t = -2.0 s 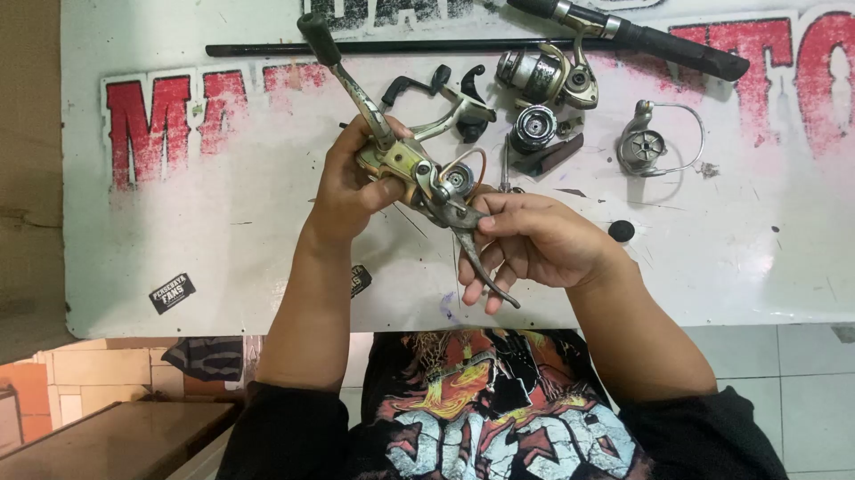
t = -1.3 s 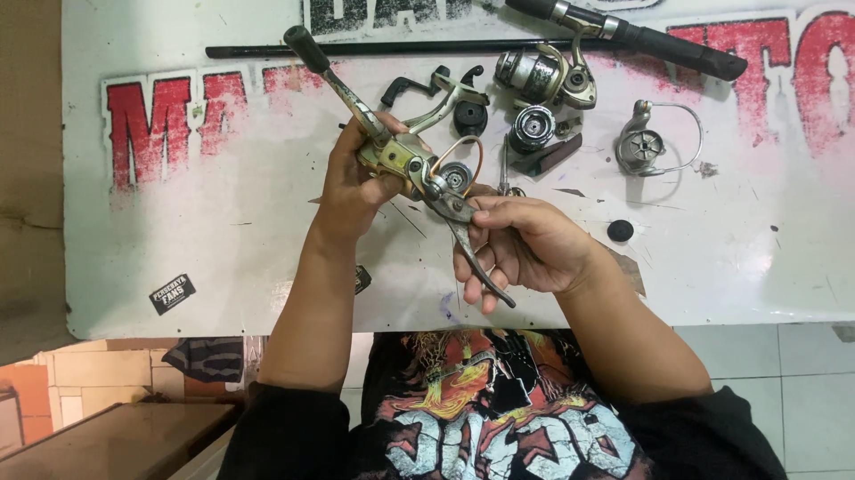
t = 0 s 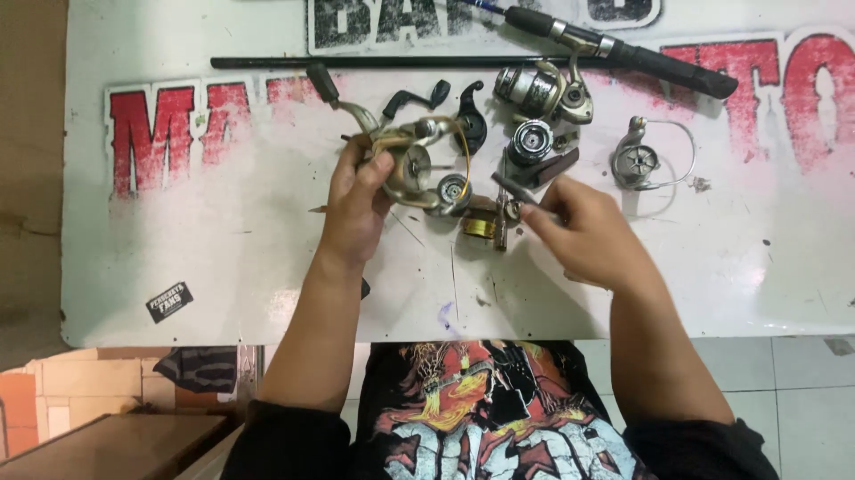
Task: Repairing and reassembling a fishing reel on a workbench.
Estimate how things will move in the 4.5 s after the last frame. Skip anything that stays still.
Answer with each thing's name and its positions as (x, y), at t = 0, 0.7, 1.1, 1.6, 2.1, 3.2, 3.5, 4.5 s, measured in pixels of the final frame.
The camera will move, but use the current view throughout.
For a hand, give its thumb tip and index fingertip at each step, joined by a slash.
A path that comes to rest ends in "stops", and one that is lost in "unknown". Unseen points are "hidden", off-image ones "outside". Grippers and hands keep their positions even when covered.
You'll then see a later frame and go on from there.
gold spinning reel body with crank handle: (398, 167) (418, 186) (435, 195) (437, 195) (438, 200) (452, 192) (466, 201) (373, 189)
metal pliers: (526, 197) (508, 192) hidden hidden hidden hidden hidden (536, 195)
left hand: (385, 157)/(390, 139) (410, 184)/(400, 157) (436, 202)/(423, 174) (435, 195)/(425, 176) (436, 204)/(422, 179) (429, 205)/(440, 176) (445, 224)/(444, 194) (367, 207)/(343, 185)
right hand: (527, 212)/(545, 216) (519, 214)/(524, 197) (468, 207)/(486, 200) (466, 210)/(473, 202) (467, 211)/(481, 211) (464, 235)/(490, 167) (468, 241)/(495, 157) (536, 164)/(549, 136)

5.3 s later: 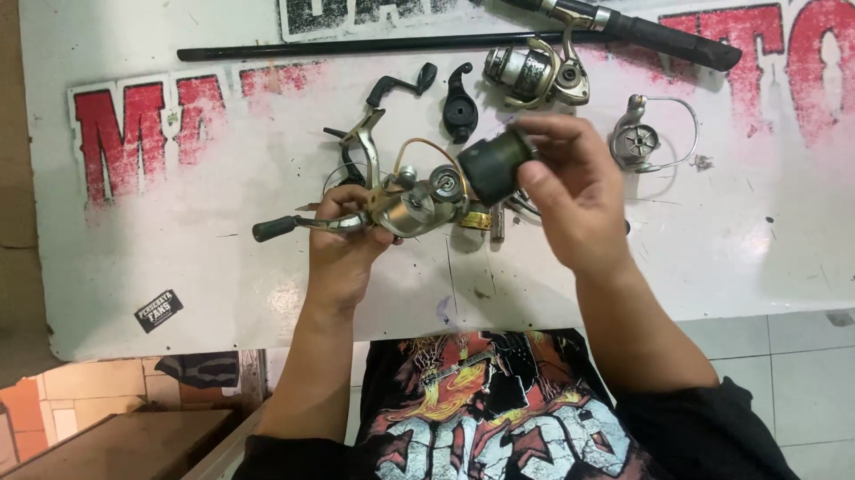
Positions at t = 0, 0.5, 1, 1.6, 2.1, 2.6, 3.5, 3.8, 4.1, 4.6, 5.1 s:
gold spinning reel body with crank handle: (398, 208) (399, 207) (400, 207) (407, 203) (417, 209) (420, 211) (444, 201) (443, 188) (450, 168) (445, 112) (469, 97)
dark spool wound with line: (496, 167) (446, 190) (446, 196) (466, 201) (476, 207) (480, 212) (503, 195) (501, 192) (509, 172) (513, 122) (527, 100)
left hand: (388, 231)/(365, 197) (391, 232)/(374, 196) (378, 214)/(378, 179) (431, 231)/(400, 168) (445, 237)/(415, 174) (452, 249)/(426, 176) (479, 232)/(461, 178) (474, 218)/(458, 168) (480, 203)/(461, 144) (475, 156)/(461, 88) (496, 147)/(490, 77)
right hand: (526, 167)/(525, 119) (455, 211)/(469, 151) (457, 221)/(460, 167) (473, 228)/(493, 165) (482, 229)/(482, 173) (480, 236)/(474, 181) (480, 213)/(486, 170) (474, 222)/(481, 169) (491, 185)/(499, 156) (506, 187)/(509, 81) (523, 123)/(530, 86)

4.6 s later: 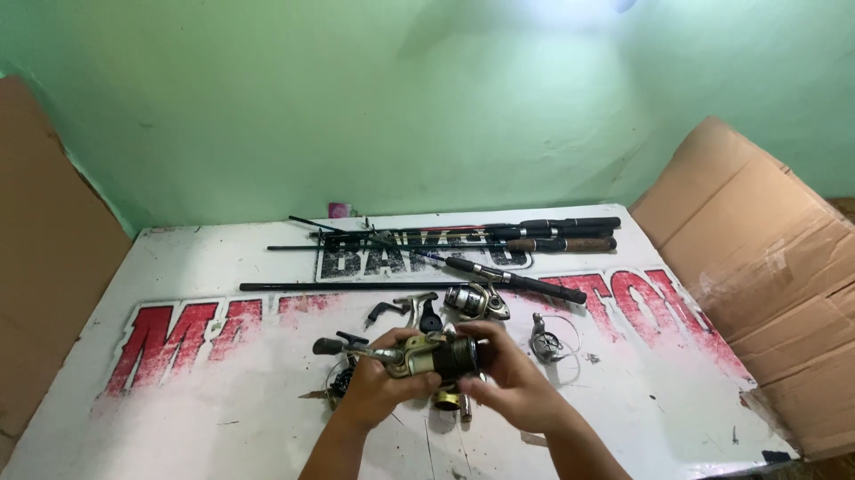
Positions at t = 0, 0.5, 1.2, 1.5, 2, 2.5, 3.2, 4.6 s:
gold spinning reel body with crank handle: (417, 355) (430, 347) (425, 356) (425, 372) (416, 374) (417, 362) (414, 371) (416, 386)
dark spool wound with line: (458, 356) (463, 350) (445, 351) (447, 370) (433, 374) (436, 362) (430, 378) (435, 392)
left hand: (437, 381)/(425, 342) (450, 375)/(441, 337) (435, 367)/(427, 340) (426, 379)/(427, 353) (405, 378)/(403, 364) (425, 381)/(408, 350) (407, 379)/(410, 353) (417, 402)/(410, 367)
right hand: (461, 385)/(455, 330) (463, 360)/(464, 343) (456, 377)/(467, 333) (453, 401)/(463, 350) (440, 401)/(450, 351) (443, 394)/(455, 348) (443, 406)/(454, 363) (456, 404)/(458, 363)

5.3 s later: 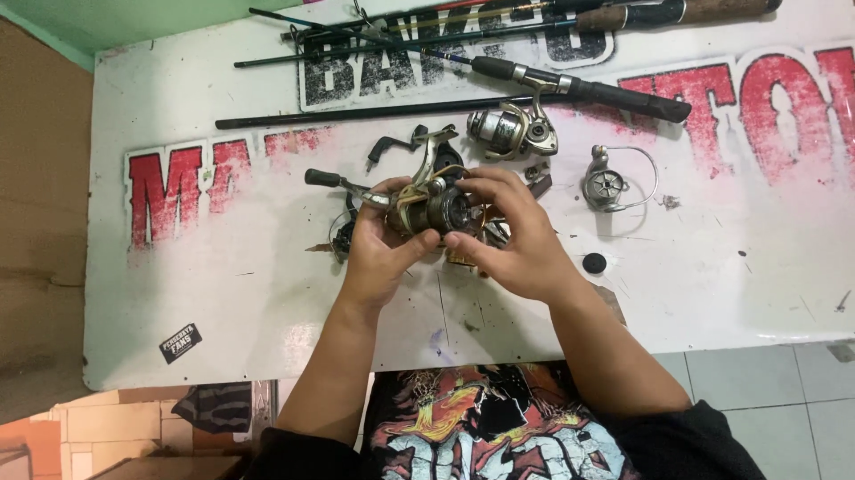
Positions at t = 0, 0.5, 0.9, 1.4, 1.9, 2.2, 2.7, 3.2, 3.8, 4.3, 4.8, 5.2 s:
gold spinning reel body with crank handle: (412, 211) (420, 221) (396, 212) (339, 210) (345, 220) (348, 222) (370, 235) (381, 239) (389, 241) (391, 241) (396, 240) (388, 228)
metal pliers: (496, 229) (496, 229) (496, 229) (474, 215) (494, 200) (488, 195) (479, 184) stops
dark spool wound with line: (449, 212) (455, 220) (429, 212) (362, 203) (371, 214) (375, 218) (402, 232) (416, 239) (422, 244) (419, 247) (422, 247) (423, 231)
small round drag knob: hidden hidden hidden (490, 231) (490, 231) (490, 231) (492, 238) (469, 224) (463, 229) (460, 226) stops
left hand: (436, 237)/(405, 183) (438, 249)/(418, 190) (432, 241)/(400, 188) (356, 224)/(324, 192) (364, 236)/(332, 200) (366, 240)/(336, 198) (390, 261)/(364, 207) (413, 267)/(384, 213) (412, 264)/(387, 211) (422, 267)/(391, 217) (423, 266)/(393, 219) (417, 259)/(400, 205)
right hand: (450, 239)/(461, 185) (449, 250)/(456, 186) (465, 241)/(474, 165) (481, 252)/(484, 216) (502, 239)/(511, 203) (503, 239)/(501, 213) (499, 244)/(497, 231) (473, 231)/(480, 214) (469, 235)/(473, 218) (469, 230)/(462, 213) (461, 229)/(446, 211) (455, 242)/(444, 200)

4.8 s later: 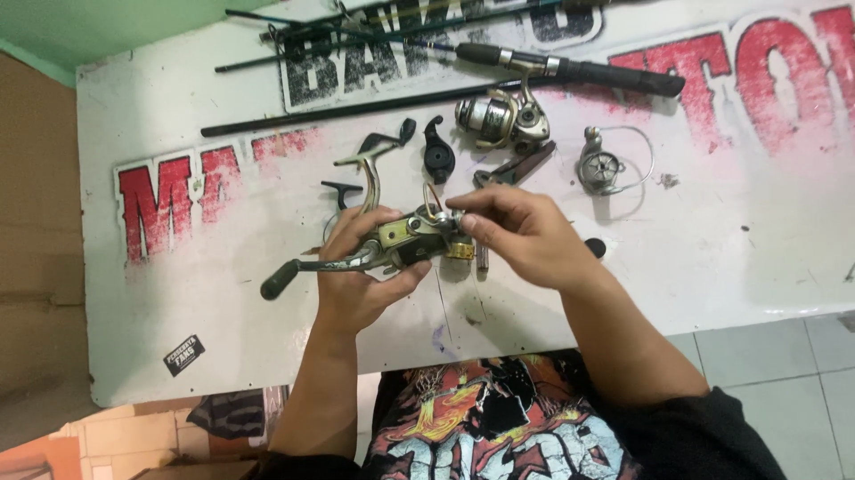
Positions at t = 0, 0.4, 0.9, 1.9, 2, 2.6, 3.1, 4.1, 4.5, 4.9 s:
gold spinning reel body with crank handle: (398, 239) (390, 226) (387, 224) (376, 223) (378, 224) (374, 221) (390, 231) (387, 231) (393, 222) (398, 222)
dark spool wound with line: (426, 244) (426, 227) (423, 223) (416, 219) (418, 222) (416, 216) (429, 232) (425, 235) (429, 225) (434, 225)
left hand: (428, 263)/(394, 217) (421, 257)/(401, 202) (418, 249)/(395, 190) (410, 247)/(385, 187) (413, 250)/(389, 188) (420, 262)/(380, 183) (425, 263)/(392, 196) (422, 264)/(391, 198) (429, 257)/(400, 192) (425, 253)/(396, 188)
right hand: (465, 223)/(449, 205) (460, 238)/(445, 195) (455, 234)/(441, 202) (465, 232)/(448, 199) (464, 237)/(450, 205) (465, 230)/(452, 200) (466, 243)/(468, 209) (465, 236)/(462, 211) (467, 240)/(463, 188) (469, 236)/(461, 197)

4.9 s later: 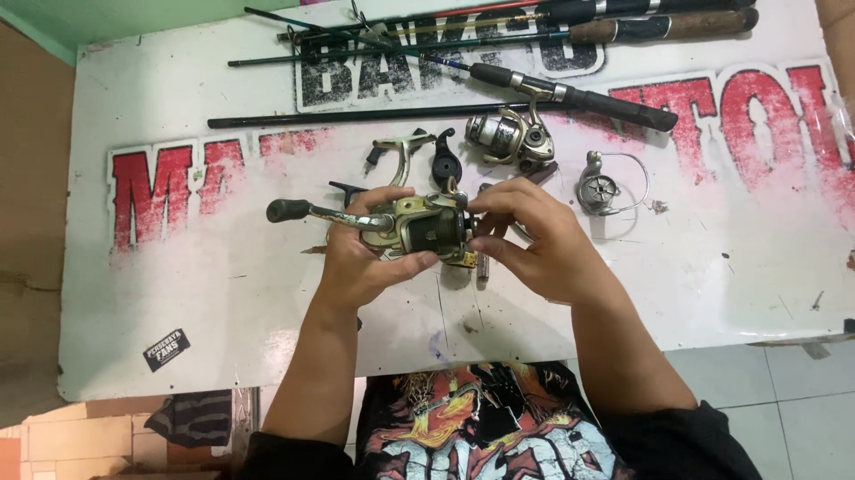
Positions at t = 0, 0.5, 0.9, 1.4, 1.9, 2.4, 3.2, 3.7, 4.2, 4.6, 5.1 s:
small round drag knob: (473, 225) (473, 229) (470, 227) (470, 232) (472, 231) (469, 233) (460, 234) (457, 226) (458, 223) (457, 219) (460, 229)
right hand: (474, 242)/(470, 202) (472, 249)/(474, 198) (473, 249)/(469, 205) (470, 256)/(472, 196) (472, 240)/(473, 218) (471, 235)/(475, 226) (455, 252)/(459, 226) (462, 245)/(456, 192) (458, 235)/(458, 214) (460, 230)/(472, 228) (462, 252)/(458, 190)

